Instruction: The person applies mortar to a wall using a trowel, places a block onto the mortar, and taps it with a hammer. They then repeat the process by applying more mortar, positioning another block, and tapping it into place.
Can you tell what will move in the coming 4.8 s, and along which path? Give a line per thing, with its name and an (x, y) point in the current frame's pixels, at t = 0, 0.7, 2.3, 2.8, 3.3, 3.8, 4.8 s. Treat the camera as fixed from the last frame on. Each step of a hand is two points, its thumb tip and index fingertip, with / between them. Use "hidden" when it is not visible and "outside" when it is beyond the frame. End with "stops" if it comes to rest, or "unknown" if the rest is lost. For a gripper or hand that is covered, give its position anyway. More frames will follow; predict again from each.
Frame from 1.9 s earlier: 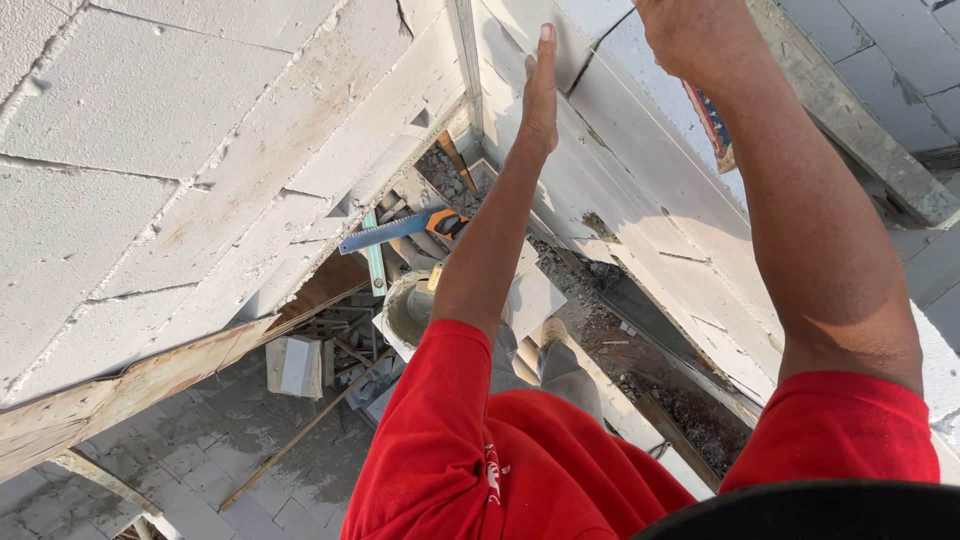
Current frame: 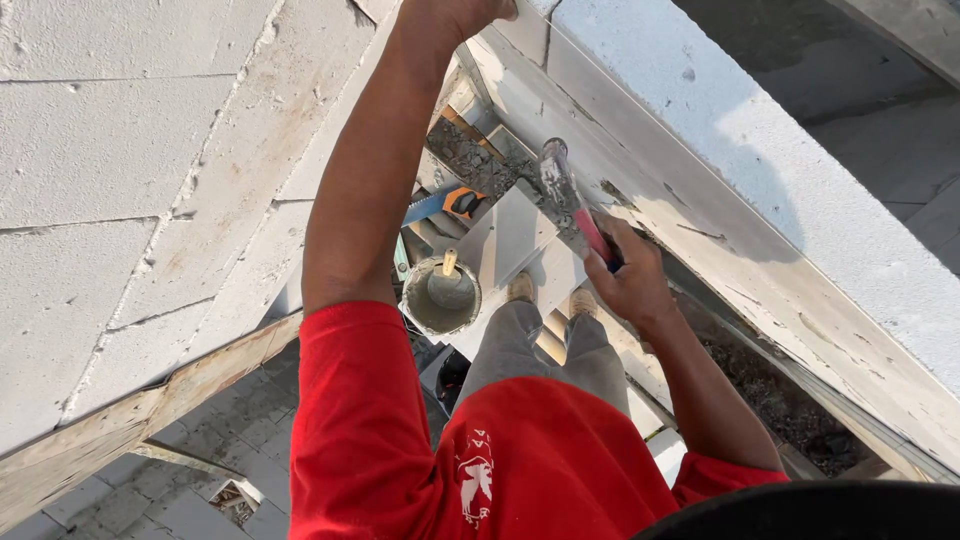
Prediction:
claw hammer with red, white and blue handle: (590, 229) (518, 147) hidden hidden (708, 130) (779, 305) (652, 415)
left hand: (515, 16)/(501, 5) (505, 18)/(496, 15) outside outside unknown
right hand: (589, 246)/(603, 213) (524, 172)/(525, 141) unknown

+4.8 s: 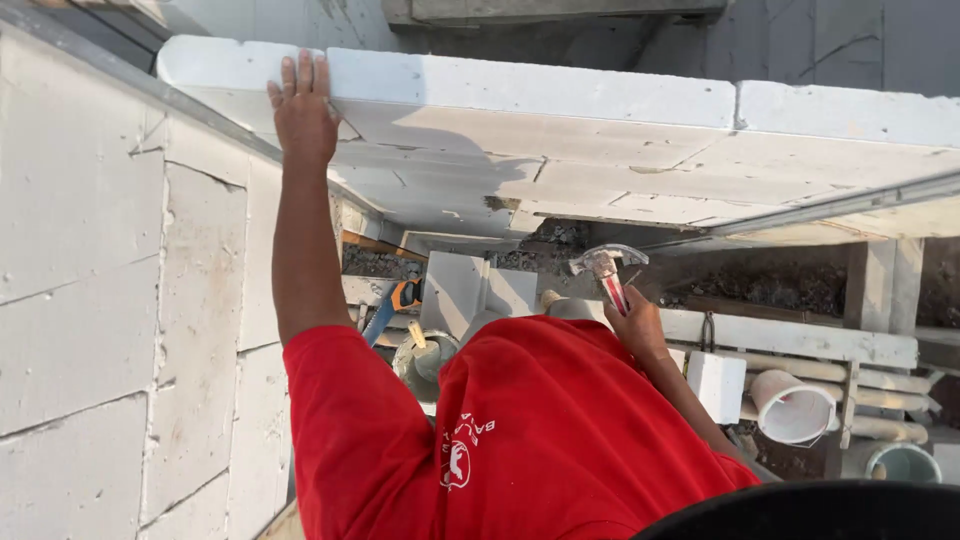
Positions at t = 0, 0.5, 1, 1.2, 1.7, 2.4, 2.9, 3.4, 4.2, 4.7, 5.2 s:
claw hammer with red, white and blue handle: (615, 293) (614, 304) (622, 312) (626, 315) (619, 320) (615, 321) (609, 321) (607, 321) (596, 318) (597, 325) (489, 277)
small metal nail: (137, 150) (116, 136) (96, 122) (86, 122) (113, 130) (108, 132) (117, 130) (110, 135) (123, 102) hidden hidden
left hand: (343, 112)/(323, 55) (300, 98)/(246, 55) (99, 123)/(114, 118) (97, 112)/(106, 108) (118, 127)/(126, 121) (117, 128)/(122, 122) (131, 124)/(133, 118) (127, 135)/(128, 128) (128, 101)/(136, 97) (110, 85)/(120, 87) (87, 70)/(100, 73)
right hand: (610, 302)/(620, 304) (654, 389)/(662, 387) unknown

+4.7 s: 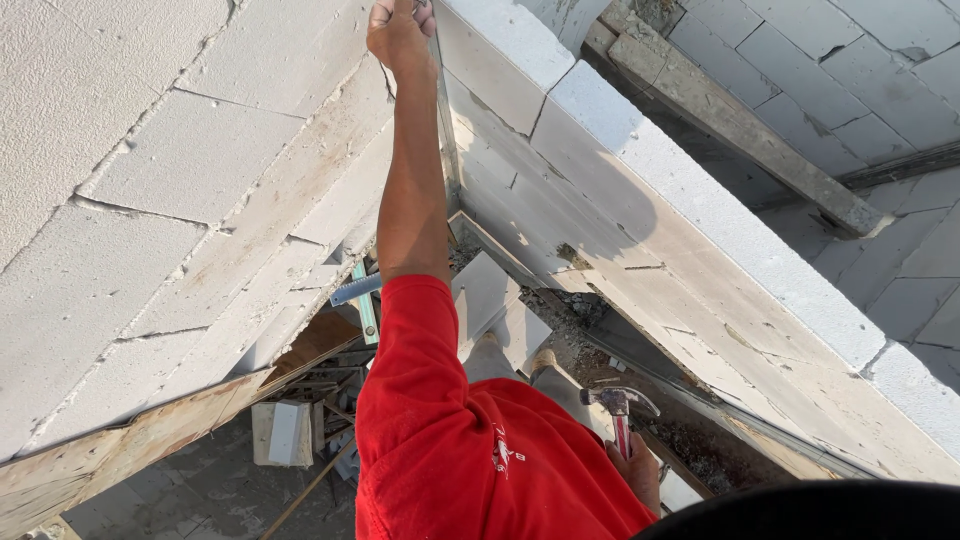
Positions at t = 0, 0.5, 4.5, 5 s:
claw hammer with red, white and blue handle: (622, 434) (568, 338) outside outside
right hand: (608, 441)/(616, 444) (554, 347)/(568, 350) outside outside

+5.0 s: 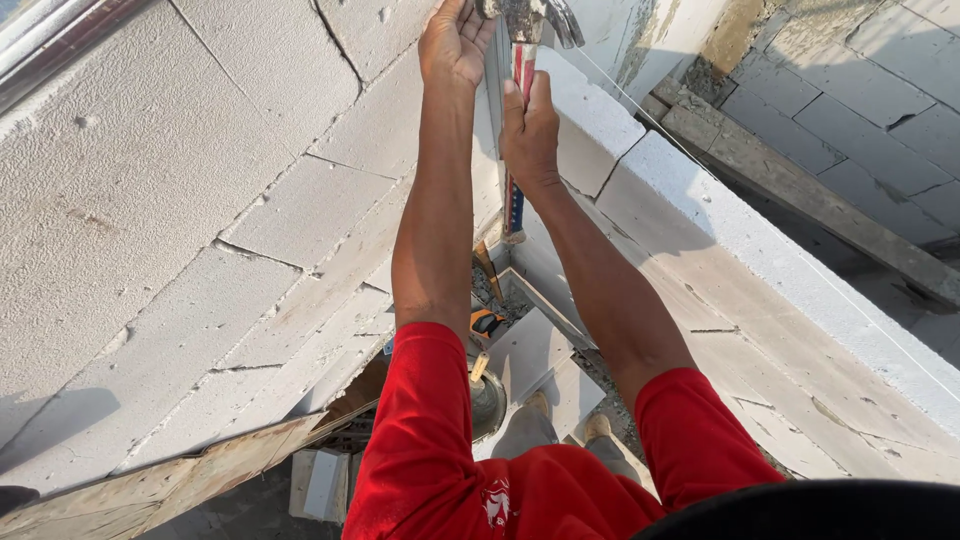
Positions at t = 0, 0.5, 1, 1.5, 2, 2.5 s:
claw hammer with red, white and blue handle: (521, 93) (603, 389) (719, 481) (874, 297) (742, 255) (730, 250)
left hand: outside (465, 13)/(474, 6) (705, 246)/(675, 214) (676, 257)/(685, 250) (631, 317)/(635, 316) (522, 406)/(523, 405)
right hand: (518, 82)/(523, 93) (589, 383)/(604, 385) (701, 483)/(709, 480) (856, 293)/(888, 265) (725, 264)/(740, 245) (711, 251)/(727, 237)

